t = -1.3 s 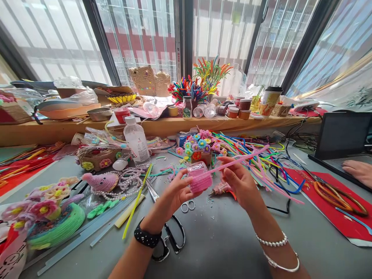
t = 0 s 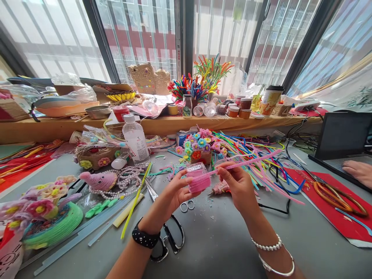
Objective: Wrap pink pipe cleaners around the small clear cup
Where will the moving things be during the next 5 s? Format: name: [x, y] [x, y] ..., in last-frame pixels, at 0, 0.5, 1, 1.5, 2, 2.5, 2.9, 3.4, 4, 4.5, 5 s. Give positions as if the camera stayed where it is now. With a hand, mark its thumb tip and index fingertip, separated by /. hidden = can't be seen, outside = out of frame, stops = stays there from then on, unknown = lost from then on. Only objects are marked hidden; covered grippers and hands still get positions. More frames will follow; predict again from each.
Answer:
small clear cup wrapped in pink pipe cleaners: [198, 177] [198, 177] [198, 177] [197, 173] [191, 177] [193, 176] [194, 182] stops
pink pipe cleaner: [244, 163] [243, 162] [244, 162] [240, 164] [252, 195] [190, 232] [189, 238] [188, 239] [187, 240] [185, 236] [185, 231]
left hand: [194, 178]/[195, 167] [193, 178]/[194, 169] [193, 178]/[195, 168] [199, 183]/[190, 162] [185, 171]/[194, 175] [190, 175]/[201, 168] [198, 191]/[201, 172] [201, 196]/[202, 172] [201, 197]/[200, 171] [195, 184]/[200, 171] [191, 180]/[197, 163]
right hand: [219, 169]/[216, 169] [218, 168]/[217, 170] [218, 169]/[218, 171] [216, 169]/[215, 171] [207, 188]/[209, 159] [197, 188]/[204, 167] [197, 196]/[201, 164] [198, 199]/[195, 172] [198, 198]/[194, 173] stops

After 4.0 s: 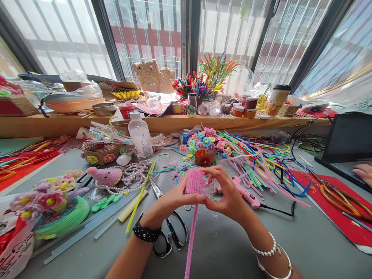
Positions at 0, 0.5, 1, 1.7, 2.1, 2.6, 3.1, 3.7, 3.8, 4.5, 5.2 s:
small clear cup wrapped in pink pipe cleaners: [199, 183] [199, 183] [199, 183] [200, 182] [200, 182] [198, 179] [196, 176] [197, 174] [198, 175] [195, 177] [194, 176]
pink pipe cleaner: [192, 237] [189, 234] [190, 229] [190, 228] [189, 230] [192, 228] [218, 230] [243, 176] [245, 176] [244, 174] [241, 169]
left hand: [206, 195]/[205, 170] [200, 182]/[205, 170] [196, 178]/[202, 162] [199, 183]/[199, 163] [199, 185]/[200, 165] [197, 181]/[199, 166] [196, 174]/[197, 167] [200, 179]/[197, 165] [202, 180]/[197, 166] [201, 178]/[196, 166] [203, 180]/[194, 166]
right hand: [203, 197]/[200, 172] [204, 196]/[199, 172] [204, 195]/[199, 173] [204, 195]/[200, 172] [204, 194]/[199, 172] [203, 191]/[201, 168] [206, 183]/[203, 161] [203, 190]/[205, 161] [202, 189]/[206, 160] [216, 175]/[215, 174] [214, 173]/[214, 178]

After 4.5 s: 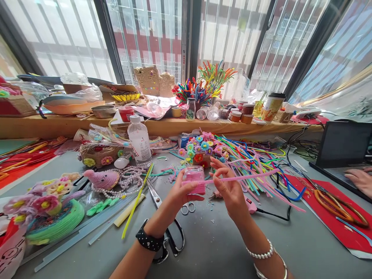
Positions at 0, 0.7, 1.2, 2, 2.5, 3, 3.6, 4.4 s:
small clear cup wrapped in pink pipe cleaners: [194, 181] [193, 180] [193, 181] [198, 179] [198, 179] [168, 163] [164, 167] [156, 165]
large black-handled scissors: [166, 231] [166, 231] [166, 231] [166, 231] [166, 231] [166, 231] [176, 223] [201, 195]
pink pipe cleaner: [241, 177] [239, 173] [238, 176] [243, 176] [242, 176] [196, 147] [199, 147] [181, 135]
left hand: [200, 181]/[194, 170] [202, 184]/[193, 170] [199, 182]/[192, 170] [194, 180]/[194, 167] [195, 180]/[195, 167] [169, 166]/[160, 152] [168, 166]/[163, 158] [155, 162]/[155, 158]
right hand: [214, 178]/[214, 178] [213, 177]/[213, 182] [210, 179]/[209, 181] [213, 176]/[213, 181] [213, 176]/[213, 181] [168, 227]/[174, 224] [186, 237]/[189, 234] [202, 218]/[203, 202]

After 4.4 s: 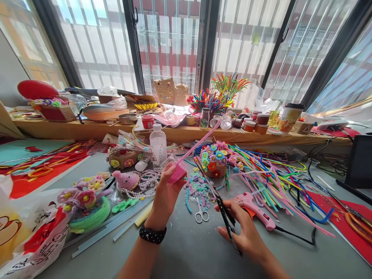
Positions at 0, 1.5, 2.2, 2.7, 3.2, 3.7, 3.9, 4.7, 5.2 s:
small clear cup wrapped in pink pipe cleaners: [176, 170] [193, 178] [196, 180] [197, 182] [196, 180] [193, 179] [192, 179] [194, 180] [195, 175]
large black-handled scissors: [220, 203] [215, 204] [216, 207] [217, 207] [215, 205] [212, 202] [211, 202] [214, 207] [213, 211]
pink pipe cleaner: [199, 143] [232, 166] [235, 165] [235, 166] [232, 164] [226, 161] [225, 160] [207, 156] [207, 156]
left hand: [176, 167]/[174, 163] [202, 179]/[197, 171] [204, 181]/[200, 175] [206, 182]/[202, 176] [205, 181]/[199, 174] [201, 178]/[198, 175] [200, 178]/[196, 174] [201, 180]/[195, 174] [202, 182]/[198, 165]
right hand: [218, 227]/[218, 211] [214, 235]/[217, 222] [214, 235]/[220, 228] [217, 235]/[222, 230] [216, 234]/[220, 230] [213, 230]/[219, 225] [213, 230]/[219, 225] [213, 220]/[220, 222] [213, 224]/[218, 228]

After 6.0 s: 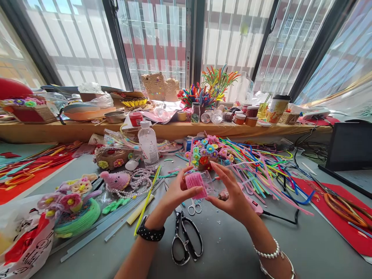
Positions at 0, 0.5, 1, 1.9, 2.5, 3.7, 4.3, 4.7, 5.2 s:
small clear cup wrapped in pink pipe cleaners: [198, 184] [202, 189] [201, 184] [166, 164] [179, 169] [189, 176] stops
pink pipe cleaner: [191, 151] [191, 151] [191, 151] [198, 172] [203, 188] [198, 204] [195, 204] stops
left hand: [203, 187]/[196, 168] [205, 189]/[199, 172] [208, 191]/[202, 172] [160, 160]/[166, 156] [182, 168]/[186, 161] [201, 180]/[187, 163] [197, 177]/[187, 162] [198, 178]/[188, 163] [199, 180]/[187, 161]
right hand: [208, 194]/[211, 165] [209, 198]/[203, 179] [207, 192]/[206, 172] [190, 141]/[190, 136] [204, 162]/[206, 153] [193, 169]/[194, 161] [195, 170]/[189, 159] [193, 174]/[189, 161] [195, 176]/[190, 164]

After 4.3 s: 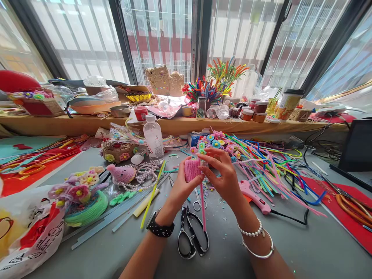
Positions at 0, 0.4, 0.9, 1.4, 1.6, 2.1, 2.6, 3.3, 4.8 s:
small clear cup wrapped in pink pipe cleaners: [194, 170] [195, 171] [196, 171] [197, 171] [197, 171] [198, 172] [198, 173] [196, 173] [203, 179]
pink pipe cleaner: [203, 200] [203, 199] [202, 199] [204, 201] [204, 201] [203, 207] [205, 208] [205, 205] [203, 218]
left hand: [204, 172]/[193, 157] [205, 174]/[195, 158] [206, 176]/[193, 156] [208, 176]/[195, 158] [208, 176]/[195, 158] [210, 177]/[197, 161] [210, 179]/[198, 161] [207, 175]/[196, 160] [213, 187]/[204, 166]
right hand: [202, 166]/[196, 154] [200, 170]/[197, 156] [202, 172]/[198, 159] [202, 172]/[199, 159] [202, 171]/[201, 156] [204, 172]/[204, 159] [205, 171]/[203, 160] [204, 170]/[200, 160] [207, 171]/[208, 179]

